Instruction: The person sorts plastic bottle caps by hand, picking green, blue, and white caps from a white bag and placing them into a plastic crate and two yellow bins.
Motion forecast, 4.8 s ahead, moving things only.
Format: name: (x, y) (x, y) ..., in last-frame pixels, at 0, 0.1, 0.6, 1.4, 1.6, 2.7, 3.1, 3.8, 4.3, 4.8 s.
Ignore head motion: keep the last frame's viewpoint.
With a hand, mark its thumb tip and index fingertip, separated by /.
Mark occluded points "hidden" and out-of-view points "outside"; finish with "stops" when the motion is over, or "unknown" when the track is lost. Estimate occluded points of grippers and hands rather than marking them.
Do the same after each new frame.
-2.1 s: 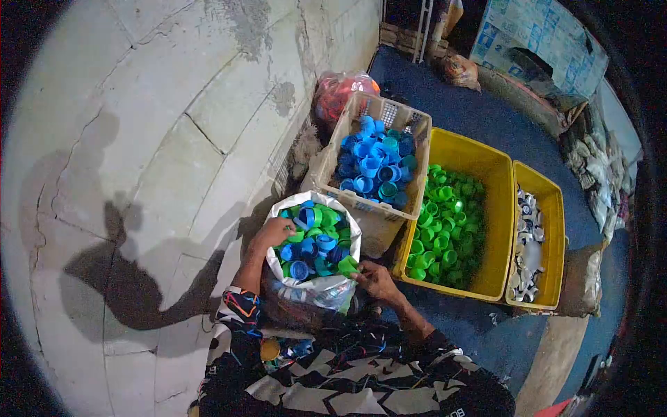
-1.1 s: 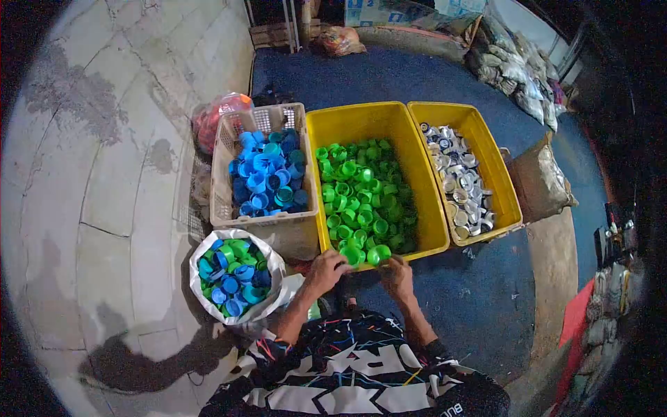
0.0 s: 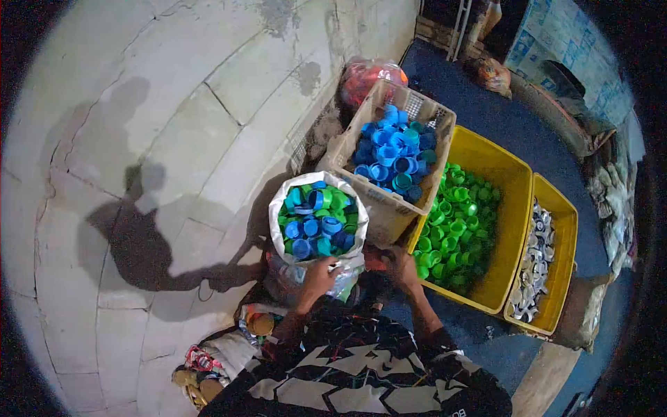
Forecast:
blue bottle cap: (301, 248) (301, 248) (304, 249) (333, 216) (365, 167) hidden hidden hidden hidden hidden
blue bottle cap: hidden hidden hidden (355, 226) (398, 181) hidden hidden hidden hidden hidden
bunch of green bottle caps: hidden hidden hidden hidden hidden (290, 222) (292, 220) (292, 218) (291, 215) (311, 221)
bunch of green bottle caps: hidden hidden hidden hidden hidden hidden hidden (310, 215) (335, 214) (325, 221)
left hand: (341, 268)/(337, 261) (324, 267)/(320, 260) (292, 246)/(296, 235) (328, 224)/(329, 220) (355, 179)/(362, 178) (293, 229)/(286, 216) (298, 227)/(291, 216) (296, 230)/(284, 209) (286, 224)/(281, 209) (310, 224)/(308, 212)
right hand: (385, 261)/(388, 253) (367, 259)/(368, 252) (318, 240)/(314, 234) (362, 243)/(357, 237) (388, 198)/(388, 188) (367, 247)/(367, 241) (361, 250)/(363, 242) (316, 232)/(326, 208) (327, 223)/(335, 205) (319, 246)/(330, 198)

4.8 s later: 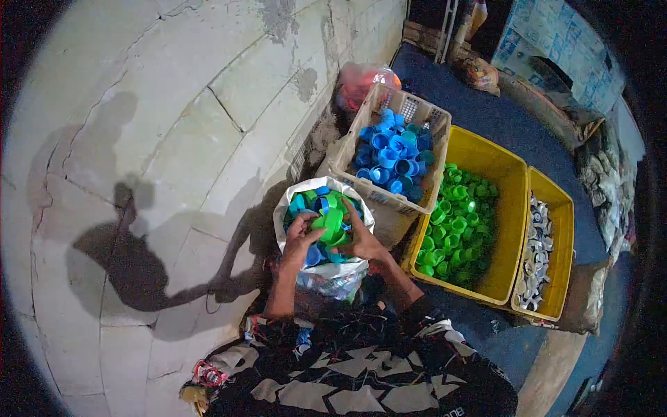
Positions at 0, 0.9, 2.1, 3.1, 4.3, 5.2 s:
bunch of green bottle caps: (322, 225) (407, 232) hidden hidden hidden hidden
bunch of green bottle caps: (337, 224) (436, 252) hidden hidden hidden hidden
blue bottle cap: hidden hidden (340, 244) (310, 250) hidden hidden
left hand: (321, 228)/(318, 217) (399, 237)/(397, 235) (352, 244)/(345, 237) (317, 260)/(312, 254) (371, 157)/(371, 138) (305, 238)/(302, 233)
right hand: (332, 249)/(341, 201) (432, 265)/(444, 249) (422, 234)/(427, 224) (356, 239)/(358, 234) (430, 170)/(434, 154) (352, 225)/(349, 219)

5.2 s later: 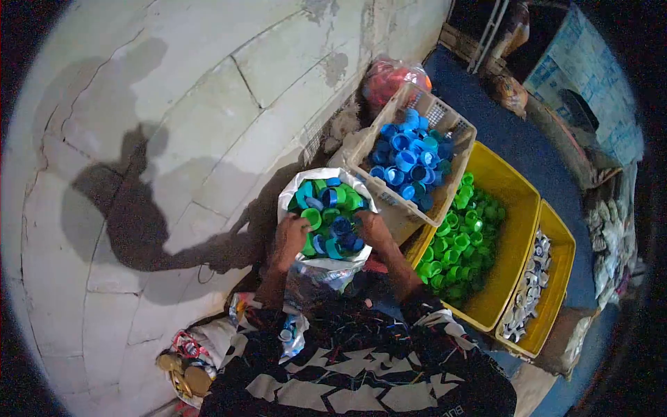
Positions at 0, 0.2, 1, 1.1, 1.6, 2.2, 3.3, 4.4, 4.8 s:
green bottle cap: (311, 219) (294, 222) (290, 244) (299, 237) (416, 253) hidden hidden hidden hidden
green bottle cap: (353, 201) (346, 200) (338, 191) (349, 192) (432, 274) hidden hidden hidden hidden
bunch of green bottle caps: hidden hidden hidden hidden hidden hidden (311, 225) (330, 227) (316, 227)
bunch of green bottle caps: hidden hidden hidden hidden hidden hidden hidden (344, 224) (360, 213)
left hand: (307, 229)/(306, 224) (295, 235)/(290, 231) (290, 256)/(283, 254) (299, 250)/(293, 247) (409, 262)/(409, 257) (434, 248)/(433, 240) (313, 243)/(302, 220) (327, 219)/(329, 212) (310, 213)/(317, 209)
right hand: (358, 224)/(356, 218) (355, 210)/(351, 198) (340, 204)/(337, 178) (348, 206)/(352, 180) (422, 280)/(444, 265) (465, 273)/(486, 270) (375, 260)/(388, 243) (338, 242)/(347, 209) (355, 229)/(364, 201)

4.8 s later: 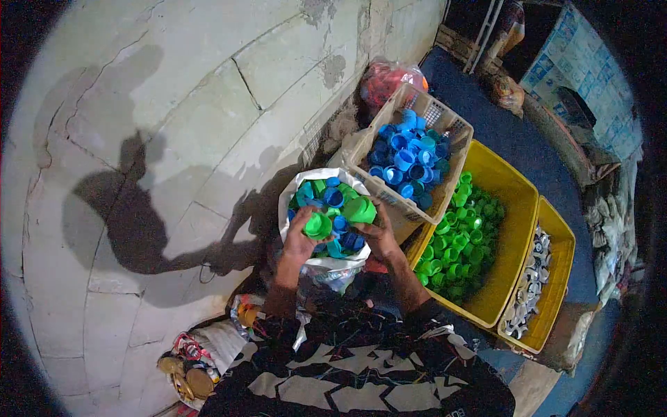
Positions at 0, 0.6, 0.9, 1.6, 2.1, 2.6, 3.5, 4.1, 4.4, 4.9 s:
bunch of green bottle caps: (317, 225) (325, 241) (323, 237) (426, 247) hidden hidden hidden hidden hidden hidden
bunch of green bottle caps: (360, 211) (342, 217) (355, 209) (454, 263) (519, 223) hidden hidden hidden hidden hidden
blue bottle cap: hidden hidden hidden hidden hidden hidden (335, 234) (312, 244) (318, 235) (391, 196)
blue bottle cap: hidden hidden hidden hidden hidden hidden (362, 215) (362, 211) (363, 212) (411, 215)
left hand: (311, 211)/(317, 208) (337, 221)/(337, 217) (326, 214)/(334, 212) (428, 223)/(439, 235) (463, 199)/(462, 212) (407, 224)/(405, 233) (335, 232)/(337, 227) (316, 253)/(313, 250) (322, 245)/(320, 242) (387, 206)/(386, 203)
right hand: (355, 226)/(363, 198) (341, 236)/(345, 202) (353, 226)/(359, 197) (468, 266)/(458, 257) (503, 245)/(497, 243) (445, 257)/(444, 253) (397, 250)/(396, 247) (356, 214)/(358, 217) (361, 218)/(363, 217) (411, 229)/(411, 223)

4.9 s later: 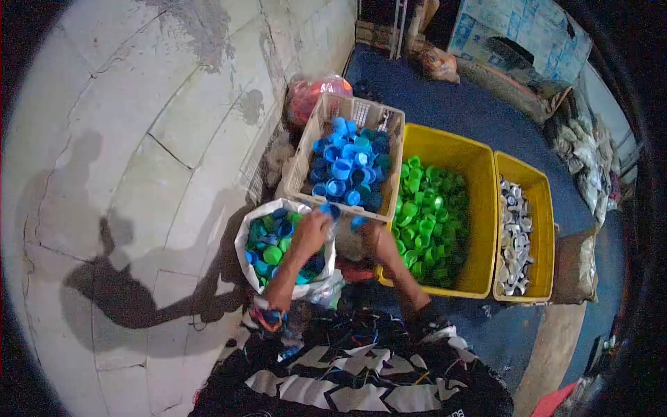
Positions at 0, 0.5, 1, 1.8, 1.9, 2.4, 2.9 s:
green bottle cap: hidden hidden (270, 254) (269, 253) (264, 255) (258, 276) (256, 267)
left hand: (328, 222)/(327, 220) (293, 227)/(294, 219) (273, 273)/(269, 266) (277, 256)/(255, 247) (274, 257)/(255, 250) (265, 279)/(253, 271) (263, 273)/(257, 273)
right hand: (363, 235)/(361, 229) (370, 221)/(372, 207) (324, 262)/(322, 254) (309, 262)/(309, 254) (304, 258)/(305, 249) (284, 254)/(277, 235) (294, 255)/(286, 243)

